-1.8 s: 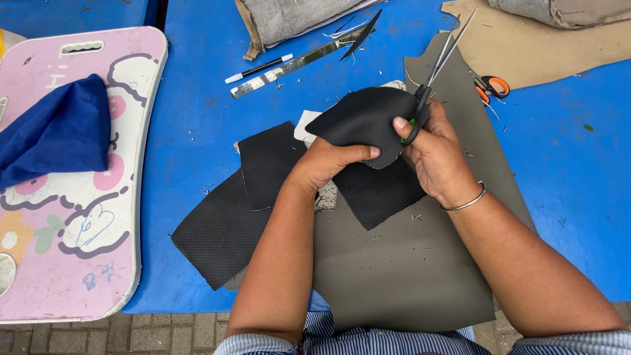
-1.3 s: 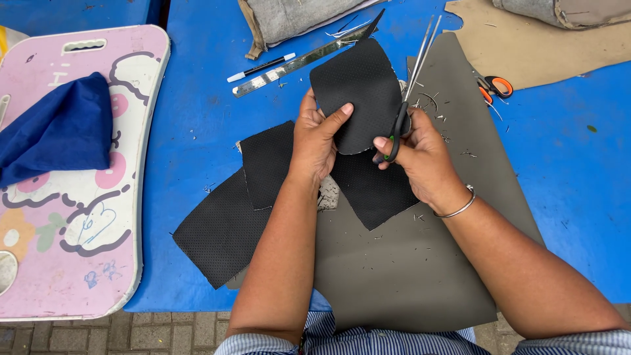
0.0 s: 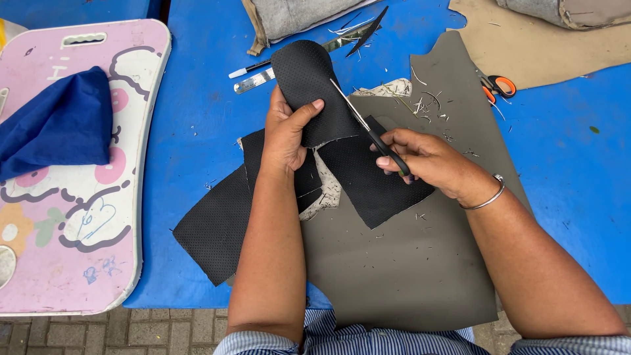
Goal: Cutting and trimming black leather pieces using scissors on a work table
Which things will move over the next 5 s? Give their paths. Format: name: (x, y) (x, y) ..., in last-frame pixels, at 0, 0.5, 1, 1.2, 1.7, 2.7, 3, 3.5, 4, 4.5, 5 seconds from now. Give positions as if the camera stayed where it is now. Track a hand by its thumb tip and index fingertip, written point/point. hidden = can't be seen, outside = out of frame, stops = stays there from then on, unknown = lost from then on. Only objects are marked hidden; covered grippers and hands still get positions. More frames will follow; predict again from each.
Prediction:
black perforated leather piece with rounded corners: (314, 93) (307, 91) (310, 90) (314, 92) (334, 95) (358, 109) (369, 132) (382, 104) (291, 86) (313, 73) (310, 80)
scissors with black and green handles: (369, 129) (369, 132) (369, 125) (369, 123) (378, 110) (401, 93) (424, 86) (455, 82) (371, 115) (373, 113) (380, 109)
left hand: (322, 104)/(297, 73) (319, 103)/(286, 69) (323, 106)/(294, 71) (329, 108)/(300, 72) (344, 115)/(322, 78) (352, 126)/(340, 87) (364, 145)/(363, 100) (377, 124)/(367, 105) (297, 79)/(288, 92) (306, 92)/(299, 87) (294, 94)/(287, 91)
right hand: (378, 162)/(374, 151) (381, 164)/(379, 148) (378, 157)/(375, 145) (377, 159)/(376, 145) (380, 142)/(376, 138) (399, 125)/(396, 118) (392, 130)/(407, 102) (410, 113)/(429, 100) (376, 147)/(371, 137) (376, 143)/(374, 138) (380, 140)/(382, 131)

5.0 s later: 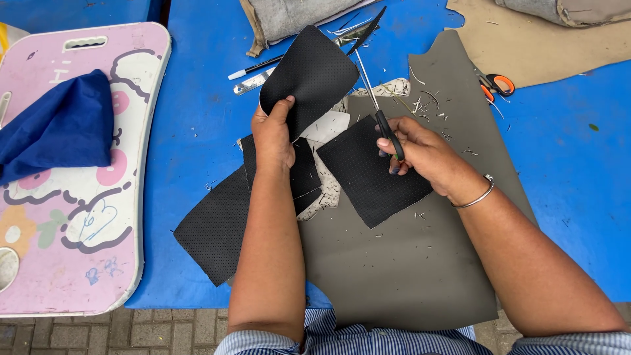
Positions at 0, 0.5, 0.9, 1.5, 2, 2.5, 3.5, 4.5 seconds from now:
black perforated leather piece with rounded corners: (309, 81) (307, 90) (305, 89) (316, 93) (333, 104) (343, 125) (394, 99) (299, 82)
scissors with black and green handles: (378, 108) (371, 119) (365, 121) (369, 117) (380, 109) (414, 83) (405, 87) (361, 121)
left hand: (293, 95)/(286, 92) (286, 101)/(281, 99) (288, 100)/(283, 97) (297, 102)/(292, 98) (310, 106)/(306, 100) (331, 121)/(330, 113) (396, 142)/(387, 98) (303, 91)/(281, 76)
right hand: (379, 139)/(380, 131) (377, 152)/(380, 137) (376, 156)/(378, 138) (375, 151)/(374, 139) (382, 145)/(383, 130) (397, 123)/(404, 103) (381, 140)/(391, 124) (367, 154)/(365, 142)

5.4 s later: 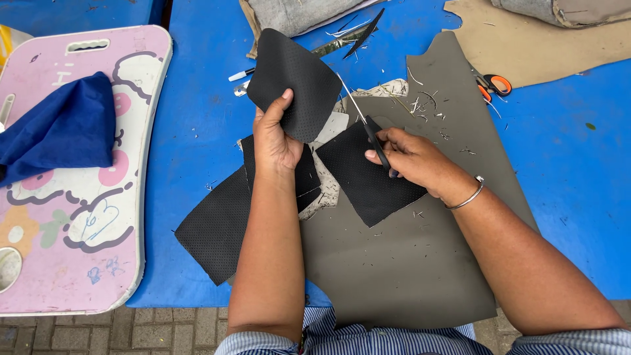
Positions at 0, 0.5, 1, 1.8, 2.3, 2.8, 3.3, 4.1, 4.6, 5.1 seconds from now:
black perforated leather piece with rounded corners: (294, 85) (300, 97) (307, 98) (318, 101) (319, 103) (321, 105) (320, 106) (312, 103) (316, 101) (324, 96)
scissors with black and green handles: (364, 121) (363, 122) (362, 125) (363, 119) (365, 119) (365, 124) (356, 132) (357, 130) (366, 130) (374, 133)
left hand: (292, 87)/(276, 80) (304, 100)/(287, 91) (311, 99)/(295, 90) (324, 102)/(309, 92) (321, 103)/(307, 93) (322, 104)/(309, 94) (322, 104)/(310, 94) (317, 102)/(303, 92) (320, 101)/(309, 90) (326, 103)/(317, 89)
right hand: (369, 153)/(372, 142) (372, 153)/(369, 147) (367, 160)/(367, 149) (365, 153)/(364, 146) (369, 153)/(371, 143) (367, 153)/(368, 145) (365, 164)/(368, 146) (370, 165)/(374, 150) (376, 160)/(372, 153) (377, 175)/(372, 155)

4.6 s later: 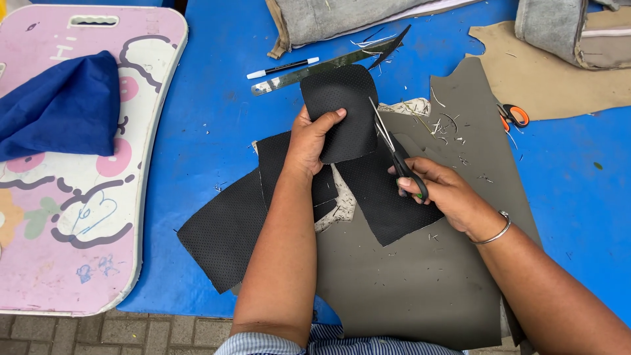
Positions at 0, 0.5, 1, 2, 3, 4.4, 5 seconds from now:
black perforated leather piece with rounded corners: (340, 111) (351, 109) (355, 112) (357, 117) (365, 125) (352, 121) (365, 131)
scissors with black and green handles: (391, 148) (400, 153) (405, 146) (406, 147) (409, 146) (402, 150) (409, 145)
left hand: (345, 112)/(333, 100) (352, 116)/(344, 100) (356, 119)/(345, 100) (364, 126)/(354, 106) (371, 136)/(364, 116) (360, 127)/(353, 110) (368, 142)/(363, 123)
right hand: (400, 180)/(393, 172) (401, 196)/(395, 175) (411, 182)/(400, 168) (406, 182)/(403, 170) (409, 180)/(407, 168) (405, 184)/(402, 175) (407, 178)/(405, 169)

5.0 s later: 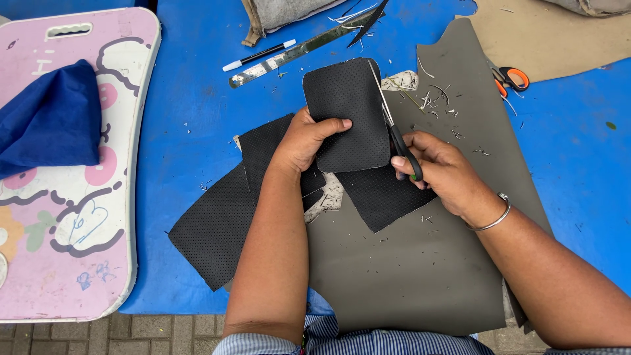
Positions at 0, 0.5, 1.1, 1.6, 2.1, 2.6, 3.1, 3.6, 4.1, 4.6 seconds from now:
black perforated leather piece with rounded corners: (347, 114) (342, 109) (338, 103) (345, 110) (345, 111) (341, 106) (345, 112) stops
left hand: (350, 125)/(344, 105) (345, 117)/(338, 99) (343, 113)/(336, 95) (350, 120)/(344, 102) (349, 120)/(344, 102) (345, 115)/(339, 97) (349, 121)/(344, 102) stops

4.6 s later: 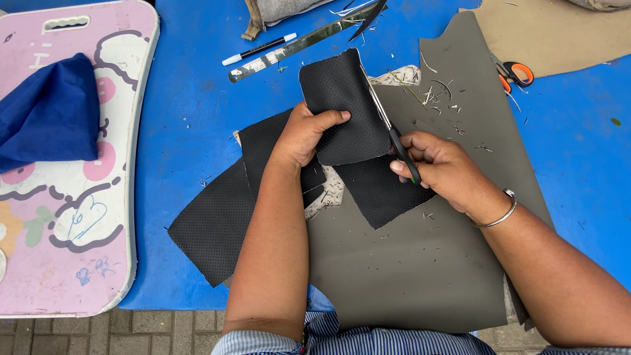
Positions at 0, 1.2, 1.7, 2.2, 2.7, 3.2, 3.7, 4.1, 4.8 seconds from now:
black perforated leather piece with rounded corners: (344, 107) (344, 111) (339, 102) (330, 97) (328, 98) (332, 98) (334, 99) (337, 101) (339, 102)
scissors with black and green handles: (388, 126) (385, 132) (385, 131) (381, 138) (382, 137) (385, 131) stops
left hand: (350, 116)/(344, 100) (352, 118)/(348, 104) (345, 111)/(339, 96) (340, 106)/(335, 93) (341, 110)/(336, 94) (344, 113)/(339, 94) (345, 115)/(340, 97) stops

